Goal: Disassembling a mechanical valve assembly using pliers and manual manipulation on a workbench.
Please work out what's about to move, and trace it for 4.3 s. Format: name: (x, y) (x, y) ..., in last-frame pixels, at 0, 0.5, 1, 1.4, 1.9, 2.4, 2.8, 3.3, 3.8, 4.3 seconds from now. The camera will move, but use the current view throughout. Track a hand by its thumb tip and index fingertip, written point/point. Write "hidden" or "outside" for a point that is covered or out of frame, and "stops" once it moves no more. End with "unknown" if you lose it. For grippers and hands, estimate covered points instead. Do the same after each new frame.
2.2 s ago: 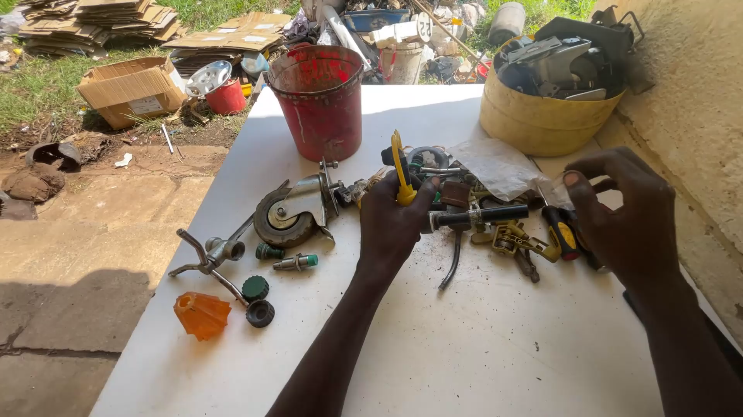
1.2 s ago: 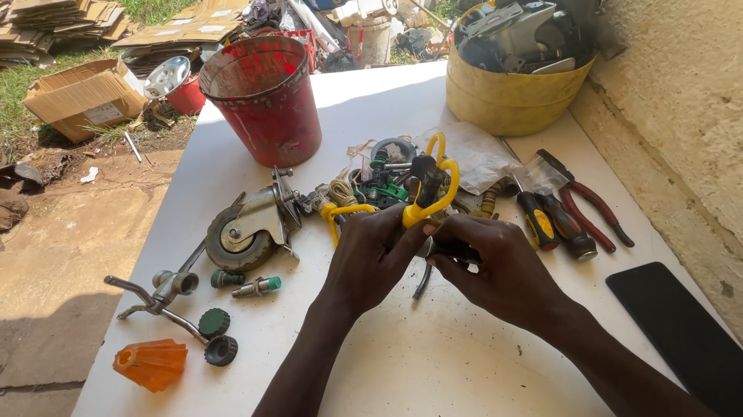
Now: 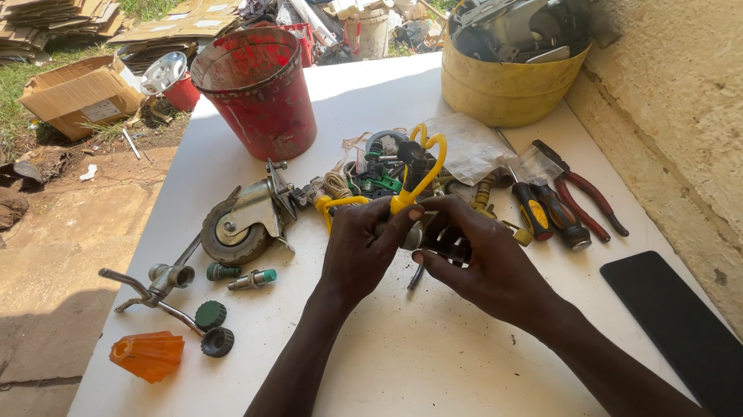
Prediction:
metal valve with yellow heart-shaped handle: (410, 195) (410, 194) (409, 198) (407, 199) (409, 202) (403, 199) (374, 181) (351, 185) (389, 216) (400, 227)
black tube with threaded metal fitting: (448, 244) (445, 246) (443, 249) (445, 248) (444, 250) (443, 252) (457, 282) (458, 257) (459, 248) (457, 246)
white sealing thread: hidden hidden hidden (417, 240) (415, 241) (417, 244) (423, 233) (443, 206) (450, 196) (443, 205)
left hand: (414, 208)/(412, 219) (413, 206)/(413, 219) (417, 207)/(414, 219) (413, 207)/(413, 218) (414, 210)/(411, 218) (409, 206)/(409, 219) (383, 186)/(398, 209) (367, 188)/(386, 205) (412, 223)/(404, 196) (417, 226)/(432, 182)
right hand: (417, 257)/(414, 219) (421, 254)/(425, 227) (413, 257)/(415, 223) (415, 255)/(413, 234) (425, 243)/(411, 242) (417, 259)/(417, 235) (423, 253)/(412, 222) (443, 220)/(431, 192) (452, 211)/(437, 182) (435, 227)/(435, 187)

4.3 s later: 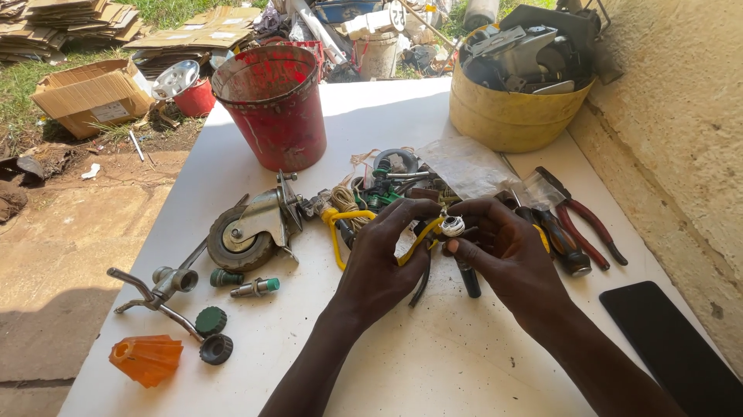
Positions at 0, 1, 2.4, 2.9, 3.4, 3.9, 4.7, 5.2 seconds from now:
metal valve with yellow heart-shaped handle: (414, 244) (424, 255) (425, 279) stops
black tube with threaded metal fitting: (466, 266) (441, 228) (421, 235) (413, 221) (419, 224) (420, 235) (424, 235) (401, 221)
white sealing thread: (453, 226) (461, 215) (452, 216) (448, 214) (448, 213) (460, 219) (454, 227) (455, 206)
left hand: (428, 244)/(446, 203) (449, 237)/(460, 218) (441, 232)/(441, 220) (423, 222)/(427, 207) (431, 227)/(434, 211) (440, 235)/(447, 226) (437, 238)/(441, 226) (418, 219)/(419, 215)
right hand: (444, 247)/(446, 208) (458, 230)/(456, 194) (465, 226)/(455, 226) (503, 205)/(490, 208) (460, 227)/(448, 215) (482, 213)/(474, 218) (464, 227)/(461, 223) (483, 204)/(471, 203)

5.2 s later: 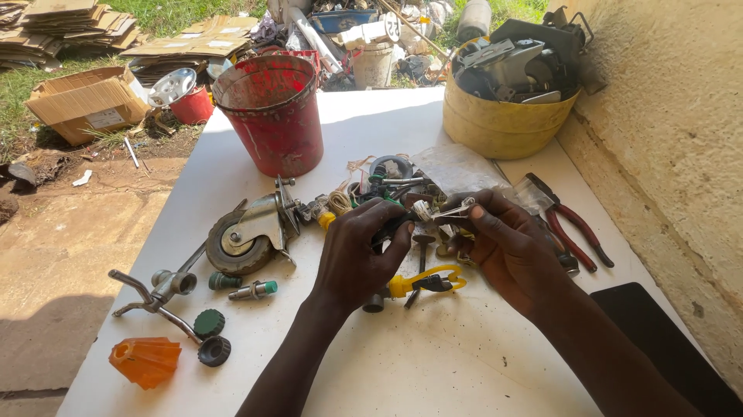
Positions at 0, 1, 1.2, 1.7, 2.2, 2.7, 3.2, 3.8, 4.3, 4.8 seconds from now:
white sealing thread: (447, 211) (435, 225) (437, 223) (421, 225) (439, 222) (461, 211) (424, 229) (473, 199) (446, 215) (437, 218)
left hand: (411, 224)/(413, 219) (409, 238)/(406, 227) (404, 232)/(402, 223) (403, 227)/(401, 222) (413, 241)/(412, 234) (410, 235)/(414, 229) (406, 239)/(406, 228) stops
right hand: (473, 209)/(462, 208) (471, 195)/(465, 200) (483, 190)/(478, 194) (446, 225)/(432, 223) (466, 196)/(456, 193) (500, 182)/(490, 179) (430, 243)/(426, 222) (500, 178)/(494, 183) (462, 207)/(451, 204) (458, 203)/(447, 202)

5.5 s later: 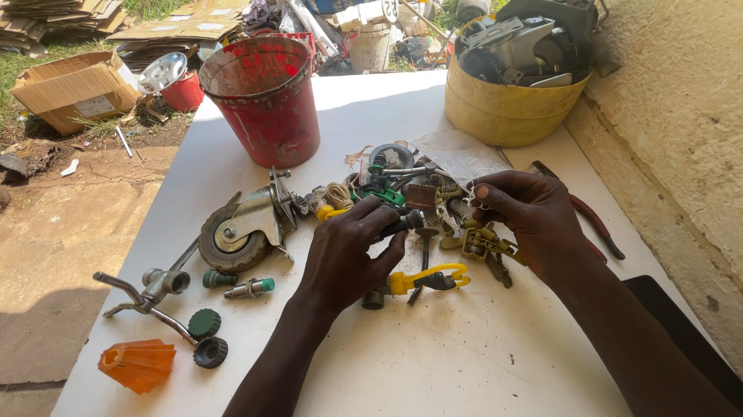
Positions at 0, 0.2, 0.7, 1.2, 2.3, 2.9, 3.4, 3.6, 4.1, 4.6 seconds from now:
black tube with threaded metal fitting: (392, 228) (393, 228) (393, 228) (394, 228) (398, 238) (392, 233) (392, 238) (393, 240) (393, 245) (397, 216)
white sealing thread: (475, 199) (492, 216) (483, 216) (463, 207) (440, 218) (425, 235) (431, 228) (426, 220) (439, 226) hidden
left hand: (406, 232)/(403, 221) (405, 232)/(403, 222) (407, 232)/(404, 221) (408, 234)/(406, 222) (453, 247)/(449, 221) (424, 220)/(425, 238) (422, 223)/(428, 209) (413, 220)/(424, 207) (426, 225)/(440, 213) (413, 265)/(431, 254)
right hand: (480, 189)/(473, 187) (479, 189)/(485, 198) (490, 180)/(482, 193) (470, 201)/(460, 184) (437, 225)/(435, 218) (415, 249)/(413, 243) (435, 213)/(411, 224) (431, 225)/(419, 201) (443, 218)/(436, 213) (457, 213)/(439, 213)

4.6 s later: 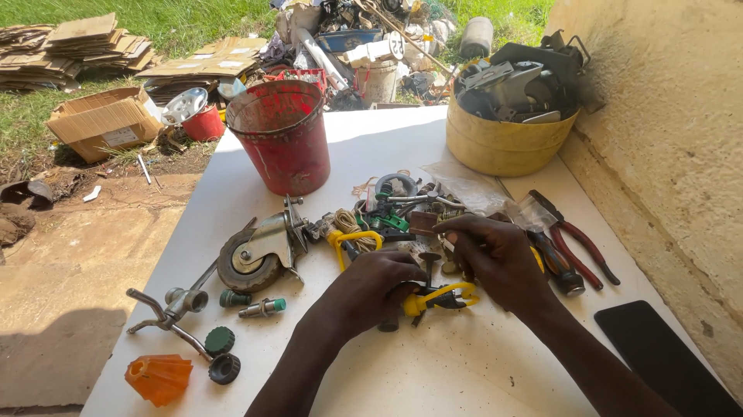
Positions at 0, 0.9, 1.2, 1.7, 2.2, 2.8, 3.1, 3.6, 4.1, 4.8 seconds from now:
metal valve with yellow heart-shaped handle: (431, 301) (431, 301) (431, 301) (431, 301) (431, 301) (431, 301) (431, 301) (431, 301) (431, 301) (413, 313)
black tube with threaded metal fitting: (399, 240) (394, 252) (402, 250) (411, 239) (413, 239) (422, 231) (423, 231) (422, 235) (404, 226) (225, 344)
left hand: (414, 286)/(432, 275) (406, 258)/(407, 253) (410, 257)/(409, 246) (410, 251)/(411, 232) (410, 248)/(413, 232) (403, 246)/(406, 230) (395, 243)/(400, 224) (397, 237)/(397, 244) (392, 240)/(403, 231) (348, 275)/(357, 240)
right hand: (454, 237)/(437, 237) (440, 126)/(450, 109) (428, 248)/(415, 224) (459, 242)/(450, 216) (457, 248)/(447, 220) (465, 236)/(455, 215) (468, 230)/(453, 225) (456, 248)/(446, 226) (422, 255)/(414, 237) (273, 331)/(266, 309)

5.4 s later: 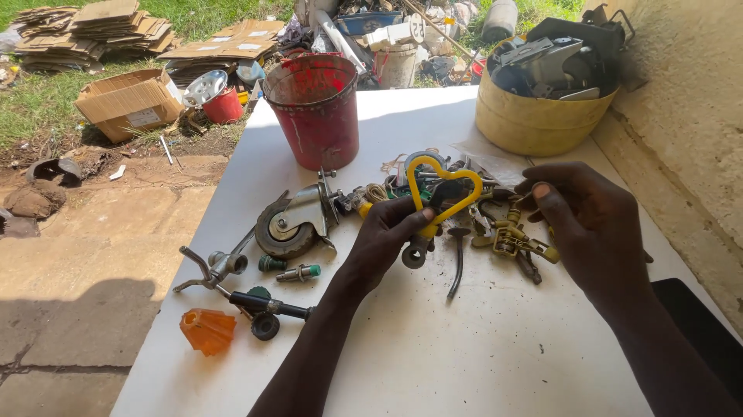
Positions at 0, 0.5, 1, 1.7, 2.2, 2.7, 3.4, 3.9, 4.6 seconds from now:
metal valve with yellow heart-shaped handle: (435, 207) (423, 200) (469, 216) (484, 208) (486, 223) (488, 223) (486, 226) (473, 249) (469, 262)
left hand: (433, 212)/(445, 211) (419, 194)/(434, 192) (462, 218)/(451, 195) (448, 216)/(457, 186) (443, 223)/(453, 201) (448, 220)/(452, 200) (457, 233)/(463, 204) (459, 240)/(461, 211) (451, 236)/(451, 216)
right hand: (539, 190)/(526, 179) (458, 230)/(452, 224) (459, 233)/(456, 217) (504, 209)/(481, 197) (484, 229)/(471, 208) (483, 233)/(469, 207) (466, 251)/(464, 191) (467, 261)/(458, 247) (460, 269)/(446, 264)

